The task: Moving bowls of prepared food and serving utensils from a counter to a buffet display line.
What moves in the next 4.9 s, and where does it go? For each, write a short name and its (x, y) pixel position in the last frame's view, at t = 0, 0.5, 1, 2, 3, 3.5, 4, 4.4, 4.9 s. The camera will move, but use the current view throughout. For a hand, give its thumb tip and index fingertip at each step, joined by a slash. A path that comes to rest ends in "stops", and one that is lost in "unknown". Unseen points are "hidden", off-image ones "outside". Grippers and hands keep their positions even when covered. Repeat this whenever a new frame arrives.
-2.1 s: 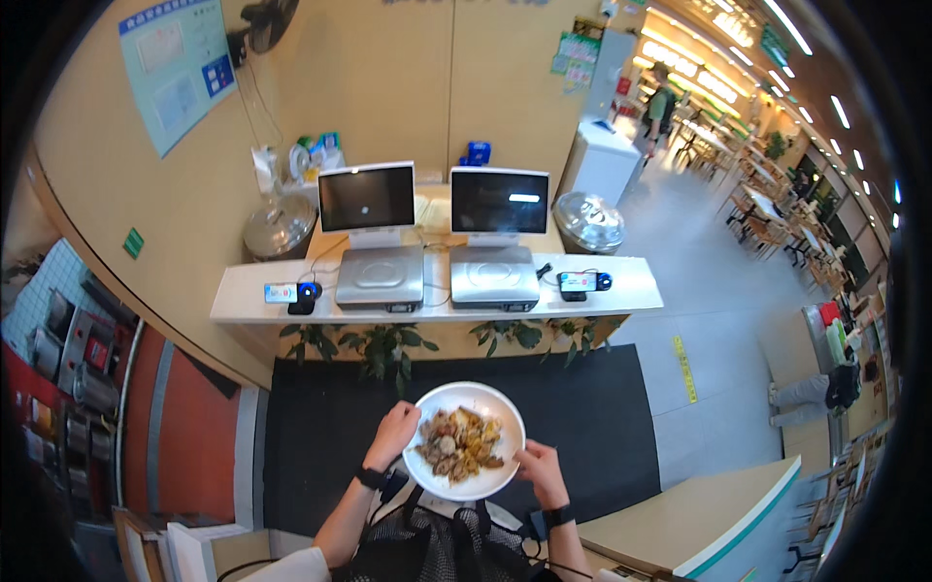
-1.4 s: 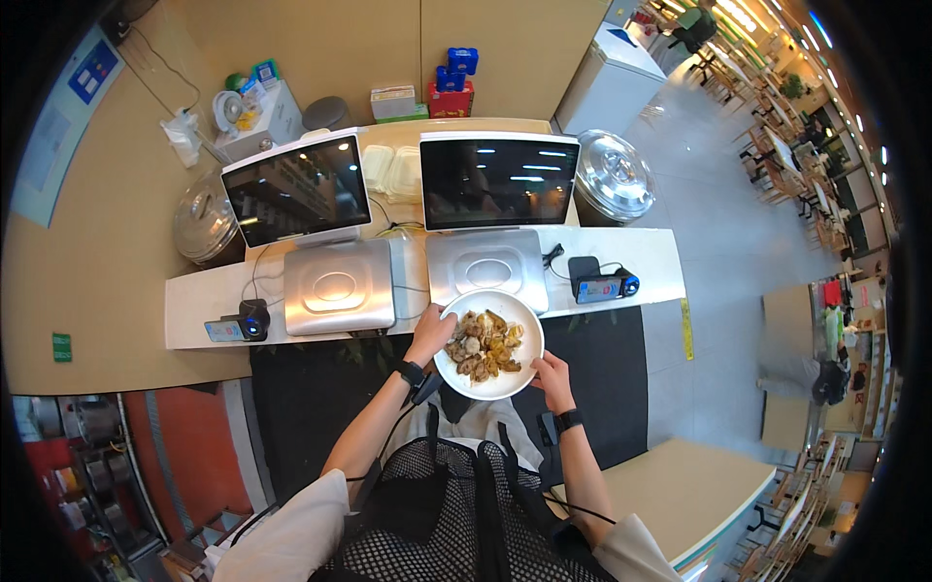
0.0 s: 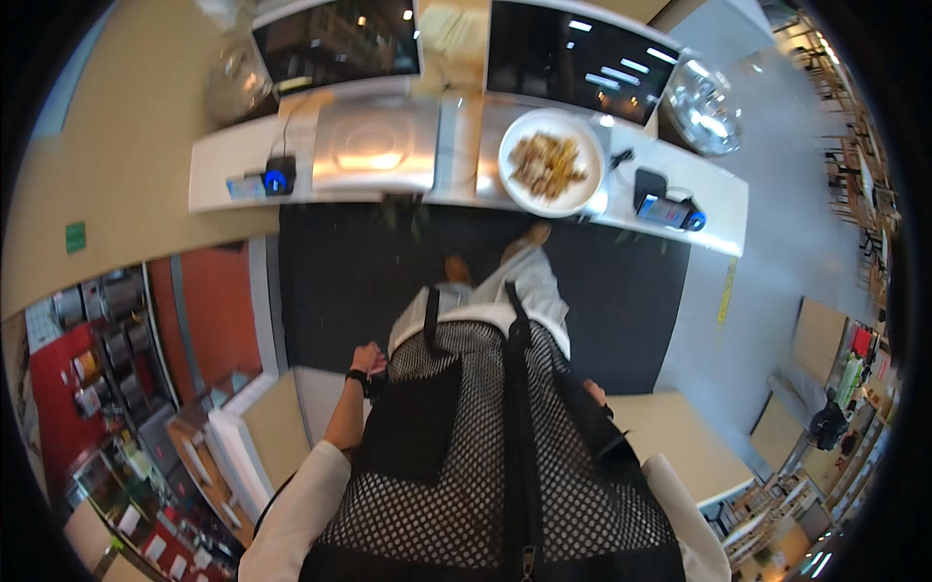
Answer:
white bowl of stir-fried meat: (550, 163) (550, 163) (550, 163) (550, 163) (550, 163) (571, 146) (585, 216) (541, 409) (437, 537)
left hand: (372, 336)/(377, 345) (365, 346)/(375, 350) (377, 360)/(386, 365) (370, 349)/(378, 352) (433, 197)/(437, 196) (487, 176)/(481, 171) (511, 202)/(517, 191) (526, 315)/(529, 313) (475, 463)/(472, 456)
right hand: (565, 387)/(559, 388) (589, 322)/(580, 322) (567, 348)/(566, 342) (563, 331)/(556, 333) (581, 229)/(584, 219) (561, 227)/(565, 211) (549, 294)/(563, 283) (482, 400)/(498, 400) (404, 483)/(411, 487)

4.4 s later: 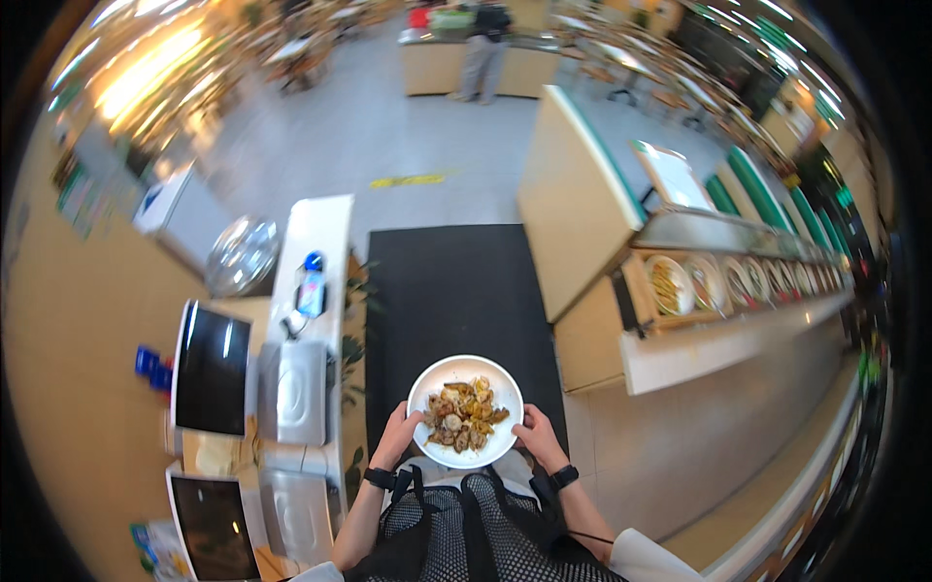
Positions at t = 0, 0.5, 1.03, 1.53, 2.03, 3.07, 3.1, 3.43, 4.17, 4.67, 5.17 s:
white bowl of stir-fried meat: (465, 412) (668, 433) (733, 397) (775, 373) (791, 348) (794, 280) (792, 279) (783, 281) stops
left hand: (419, 413)/(421, 406) (580, 410)/(577, 412) (681, 387)/(673, 390) (741, 365)/(731, 369) (754, 345)/(748, 348) (773, 271)/(768, 277) (772, 271)/(767, 277) (764, 273)/(760, 280) (767, 289)/(760, 285) (744, 381)/(739, 383) (740, 419)/(740, 422)
right hand: (512, 426)/(511, 409) (626, 461)/(631, 450) (707, 444)/(707, 436) (747, 420)/(745, 416) (767, 378)/(764, 374) (787, 304)/(783, 301) (785, 304)/(781, 300) (774, 302)/(769, 298) (787, 302)/(786, 301) stops

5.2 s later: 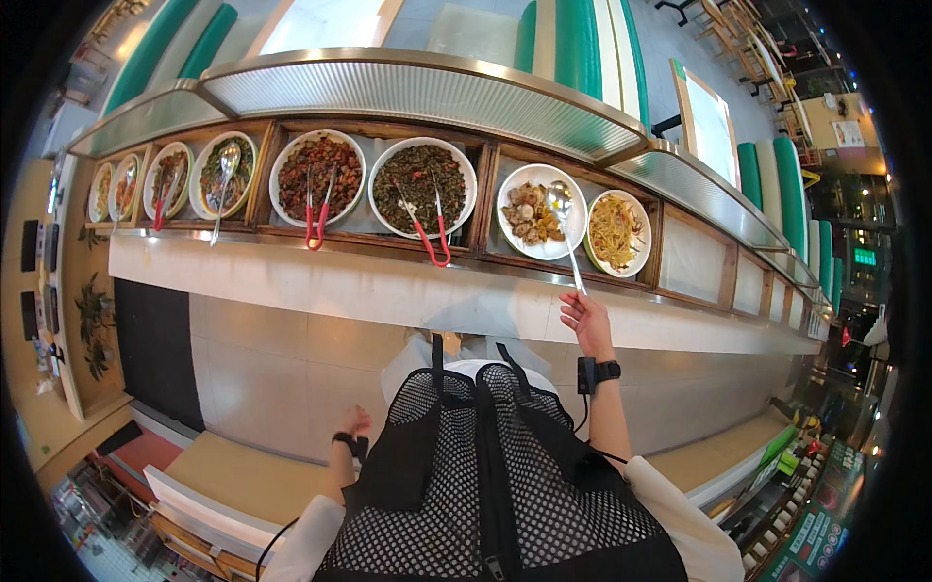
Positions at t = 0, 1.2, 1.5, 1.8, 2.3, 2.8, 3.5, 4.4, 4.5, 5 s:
white bowl of yellow shredded potato: (617, 233) (591, 233) (600, 236) (625, 251) (459, 375) (315, 452) (182, 472) (76, 338) (72, 338) (55, 316)
metal serving spoon: (566, 230) (533, 222) (533, 222) (533, 222) (533, 222) hidden hidden hidden hidden hidden
left hand: (359, 411)/(367, 417) (564, 190)/(550, 183) (573, 194)/(544, 197) (589, 215)/(563, 216) (391, 384)/(389, 379) (295, 479)/(302, 467) (203, 504)/(204, 493) (78, 366)/(84, 362) (75, 366)/(81, 362) (58, 345)/(61, 340)
right hand: (584, 289)/(570, 291) (593, 267)/(595, 258) (607, 273)/(606, 261) (637, 288)/(632, 272) (515, 332)/(500, 321) (328, 404)/(323, 398) (165, 425)/(168, 421) (72, 310)/(75, 311) (68, 309)/(71, 310) (50, 290)/(54, 292)

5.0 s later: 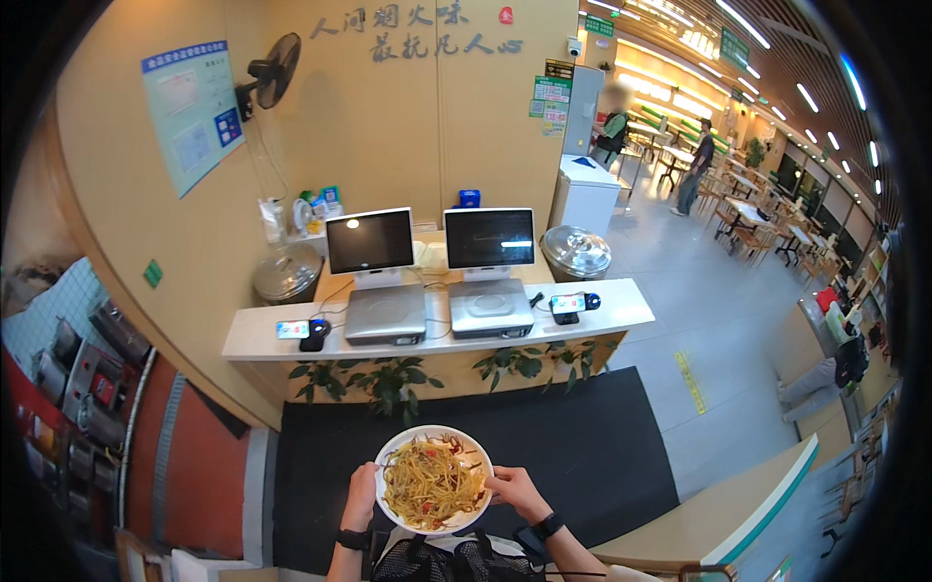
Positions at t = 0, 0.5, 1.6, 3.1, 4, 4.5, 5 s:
white bowl of yellow shredded potato: (434, 479) (474, 314) (485, 293) stops
left hand: (374, 462)/(385, 470) (437, 365)/(443, 371) (437, 361)/(437, 361) (412, 547)/(408, 548) (356, 440)/(364, 443) (383, 556)/(381, 551) (344, 449)/(353, 453)
right hand: (487, 478)/(478, 473) (520, 380)/(514, 382) (521, 346)/(514, 352) (568, 457)/(563, 455) (560, 409)/(553, 418) (611, 497)/(608, 500) (561, 392)/(555, 400)

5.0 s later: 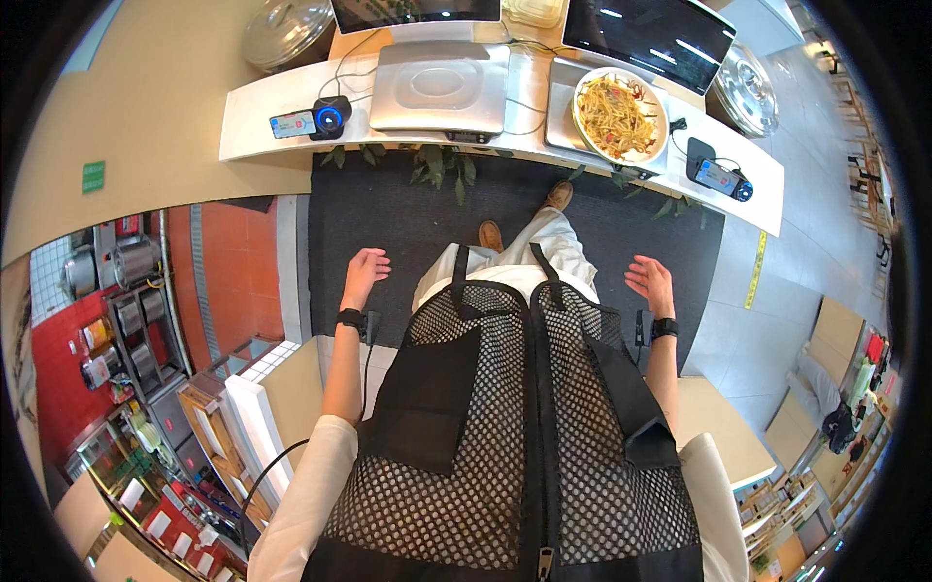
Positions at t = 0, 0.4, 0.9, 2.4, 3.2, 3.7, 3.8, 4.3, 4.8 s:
white bowl of yellow shredded potato: (620, 118) (620, 118) (620, 118) (617, 127) outside outside outside outside outside
left hand: (373, 247)/(383, 249) (403, 327)/(404, 327) (399, 255)/(405, 260) (556, 121)/(554, 106) (475, 550)/(478, 539) outside/(488, 575) outside/(495, 578) outside outside
right hand: (648, 254)/(636, 253) (611, 311)/(607, 311) (626, 250)/(617, 250) (627, 198)/(632, 179) (429, 567)/(454, 563) outside/(447, 580) outside outside outside

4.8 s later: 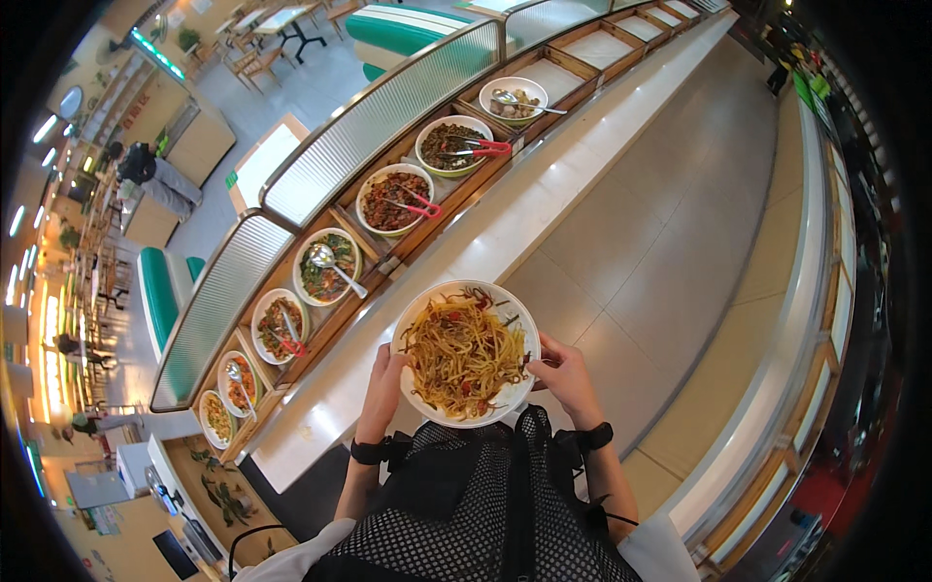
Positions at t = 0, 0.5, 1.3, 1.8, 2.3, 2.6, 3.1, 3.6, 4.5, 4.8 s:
white bowl of yellow shredded potato: (466, 354) (554, 191) (574, 128) (558, 146) (579, 138) stops
metal serving spoon: (527, 105) (527, 105) (527, 105) (527, 105) (527, 105) (527, 105) (531, 177) (517, 230) (470, 243) (461, 235)
red-handled metal tongs: (479, 148) (479, 148) (479, 148) (479, 148) (479, 148) (479, 148) (479, 148) (479, 148) (476, 271) (468, 271)
left hand: (401, 355)/(410, 345) (496, 185)/(502, 194) (530, 120)/(524, 129) (521, 140)/(503, 152) (544, 218)/(529, 209) (522, 373)/(509, 369) (521, 435)/(514, 433) (486, 269)/(490, 270) (477, 291)/(486, 288) (487, 284)/(489, 286)
right hand: (528, 362)/(528, 328) (603, 210)/(598, 192) (604, 143)/(597, 132) (582, 164)/(576, 153) (597, 168)/(595, 163) (553, 206)/(550, 215) (543, 182)/(538, 189) (550, 244)/(541, 252) (511, 275)/(501, 274) (478, 260)/(489, 273)

